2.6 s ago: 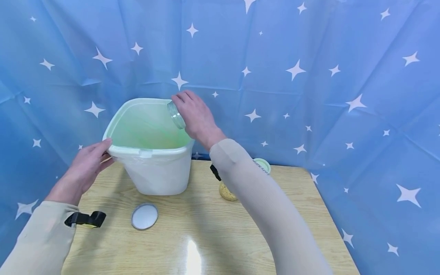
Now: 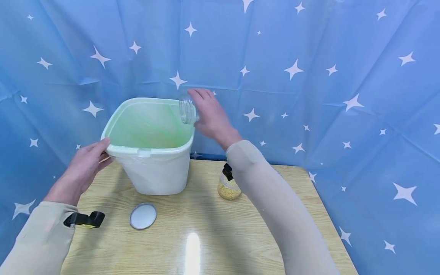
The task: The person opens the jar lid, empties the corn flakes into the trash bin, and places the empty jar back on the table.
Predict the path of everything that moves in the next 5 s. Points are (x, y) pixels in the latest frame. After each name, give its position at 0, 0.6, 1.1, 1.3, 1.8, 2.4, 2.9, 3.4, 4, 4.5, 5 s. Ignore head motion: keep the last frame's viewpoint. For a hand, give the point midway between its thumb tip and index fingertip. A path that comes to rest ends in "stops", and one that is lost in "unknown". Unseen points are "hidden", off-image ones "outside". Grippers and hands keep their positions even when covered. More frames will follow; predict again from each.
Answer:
small empty clear jar: (190, 112) (213, 112) (226, 127) (233, 137) (251, 157) (273, 171) (285, 182) (284, 193) stops
right hand: (198, 106) (219, 112) (231, 128) (237, 136) (255, 156) (278, 171) (290, 182) (291, 192) (292, 191) (294, 191) (293, 182)

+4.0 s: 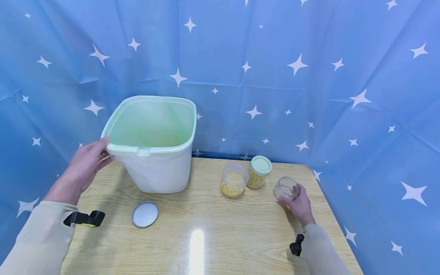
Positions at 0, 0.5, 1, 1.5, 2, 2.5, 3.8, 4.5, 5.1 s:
translucent round jar lid: (235, 175) (235, 175) (235, 175) (235, 175) (235, 175) (235, 176) (230, 178) (230, 180) (230, 182)
right hand: (295, 190) (297, 190) (297, 181) (277, 184) (255, 192) (245, 188) (235, 186) (237, 187) (237, 190)

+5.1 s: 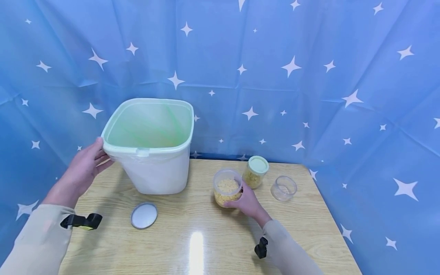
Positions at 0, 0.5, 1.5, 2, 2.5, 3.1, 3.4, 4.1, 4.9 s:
wide clear jar of corn flakes: (228, 189) (228, 189) (219, 200) (210, 205) stops
translucent round jar lid: (228, 182) (228, 182) (215, 194) (202, 200) stops
right hand: (234, 190) (236, 190) (226, 200) (216, 206) stops

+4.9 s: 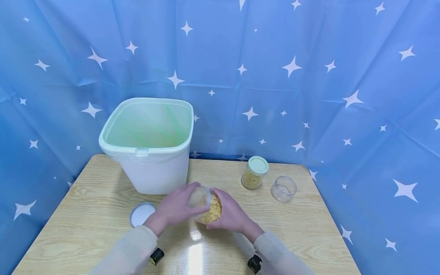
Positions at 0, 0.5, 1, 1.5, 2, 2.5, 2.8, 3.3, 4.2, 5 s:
left hand: (210, 195) (210, 203) (211, 199) (209, 202) (208, 201) (208, 206) (209, 206) (209, 202) stops

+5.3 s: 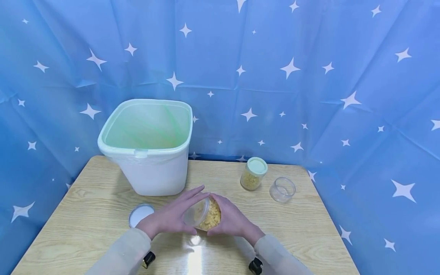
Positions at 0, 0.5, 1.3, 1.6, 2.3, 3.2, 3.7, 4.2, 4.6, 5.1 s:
wide clear jar of corn flakes: (207, 213) (207, 212) (209, 211) (210, 210) (214, 210) (215, 210) (215, 211) (215, 211) (217, 206) (222, 192)
translucent round jar lid: (196, 212) (196, 209) (194, 206) (187, 204) (175, 208) (170, 215) (171, 217) stops
left hand: (210, 214) (209, 207) (206, 204) (200, 201) (185, 205) (177, 210) (176, 216) (175, 218) (169, 210) (145, 196)
right hand: (213, 213) (214, 213) (216, 212) (219, 212) (224, 211) (224, 212) unknown

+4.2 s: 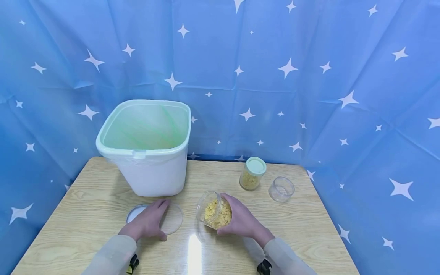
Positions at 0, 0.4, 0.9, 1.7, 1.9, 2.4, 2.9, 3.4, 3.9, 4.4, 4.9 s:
wide clear jar of corn flakes: (214, 211) (216, 206) (221, 193) (225, 163) (224, 153) (221, 137) (214, 124) (202, 115) (191, 112) (184, 109) (182, 110)
left hand: (174, 219) (168, 210) (143, 197) (100, 150) (101, 144) (112, 145) (116, 146) stops
right hand: (225, 212) (226, 208) (230, 195) (235, 165) (234, 155) (230, 142) (222, 128) (211, 113) (201, 109) (195, 108) (192, 108)

